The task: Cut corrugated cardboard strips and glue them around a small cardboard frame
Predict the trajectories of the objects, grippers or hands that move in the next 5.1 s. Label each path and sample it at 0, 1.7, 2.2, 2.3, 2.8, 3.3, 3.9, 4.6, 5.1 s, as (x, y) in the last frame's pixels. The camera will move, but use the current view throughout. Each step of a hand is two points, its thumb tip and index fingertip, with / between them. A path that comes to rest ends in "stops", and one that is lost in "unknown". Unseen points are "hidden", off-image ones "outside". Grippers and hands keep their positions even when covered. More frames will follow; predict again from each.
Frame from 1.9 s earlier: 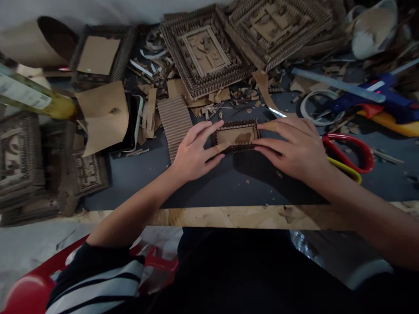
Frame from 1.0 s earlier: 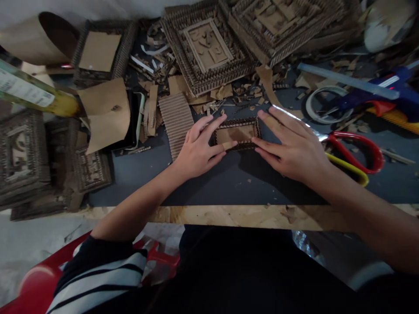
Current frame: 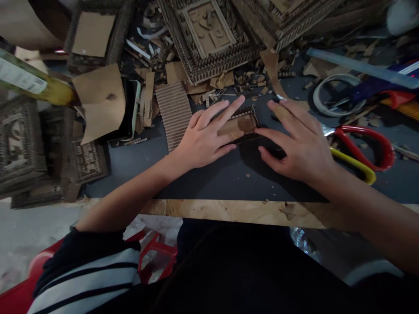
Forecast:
small rectangular cardboard frame: (236, 127) (237, 122) (236, 121) (235, 121) (235, 122) (229, 118) (229, 118) (228, 119) (234, 128)
left hand: (232, 144)/(240, 137) (222, 137)/(220, 135) (223, 138)/(227, 136) (223, 137)/(228, 133) (222, 138)/(225, 135) (220, 140)/(212, 137) (219, 140)/(216, 140) (222, 140)/(212, 110) (227, 161)/(217, 112)
right hand: (259, 146)/(253, 129) (240, 255)/(203, 242) (249, 146)/(238, 130) (249, 148)/(237, 130) (247, 150)/(235, 129) (255, 148)/(245, 123) (251, 144)/(244, 116) (254, 141)/(249, 114) (255, 139)/(269, 93)

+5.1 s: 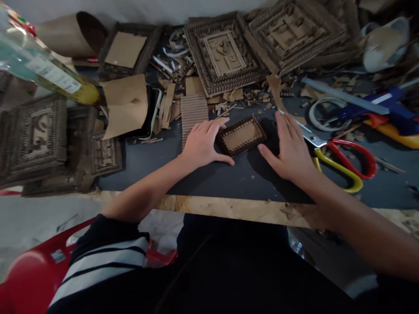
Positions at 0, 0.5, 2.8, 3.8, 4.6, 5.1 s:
small rectangular cardboard frame: (241, 136) (238, 139) (243, 141) (243, 151) stops
left hand: (233, 165)/(227, 121) (233, 171)/(225, 130) (235, 168)/(237, 141) (228, 175)/(244, 131) (234, 173)/(237, 129) (235, 173)/(236, 129)
right hand: (259, 147)/(272, 109) (302, 90)/(333, 76) (324, 152)/(319, 125) (265, 153)/(248, 144) (276, 144)/(249, 147) (269, 144)/(247, 140)

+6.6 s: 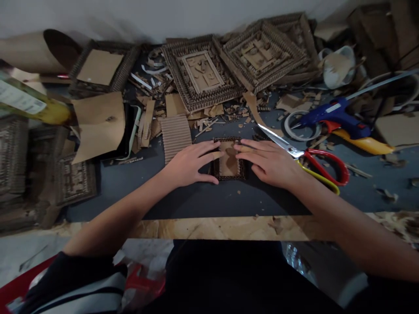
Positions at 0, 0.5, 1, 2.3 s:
right hand: (253, 160)/(234, 157) (248, 164)/(234, 155) (250, 151)/(235, 144) (251, 174)/(241, 172)

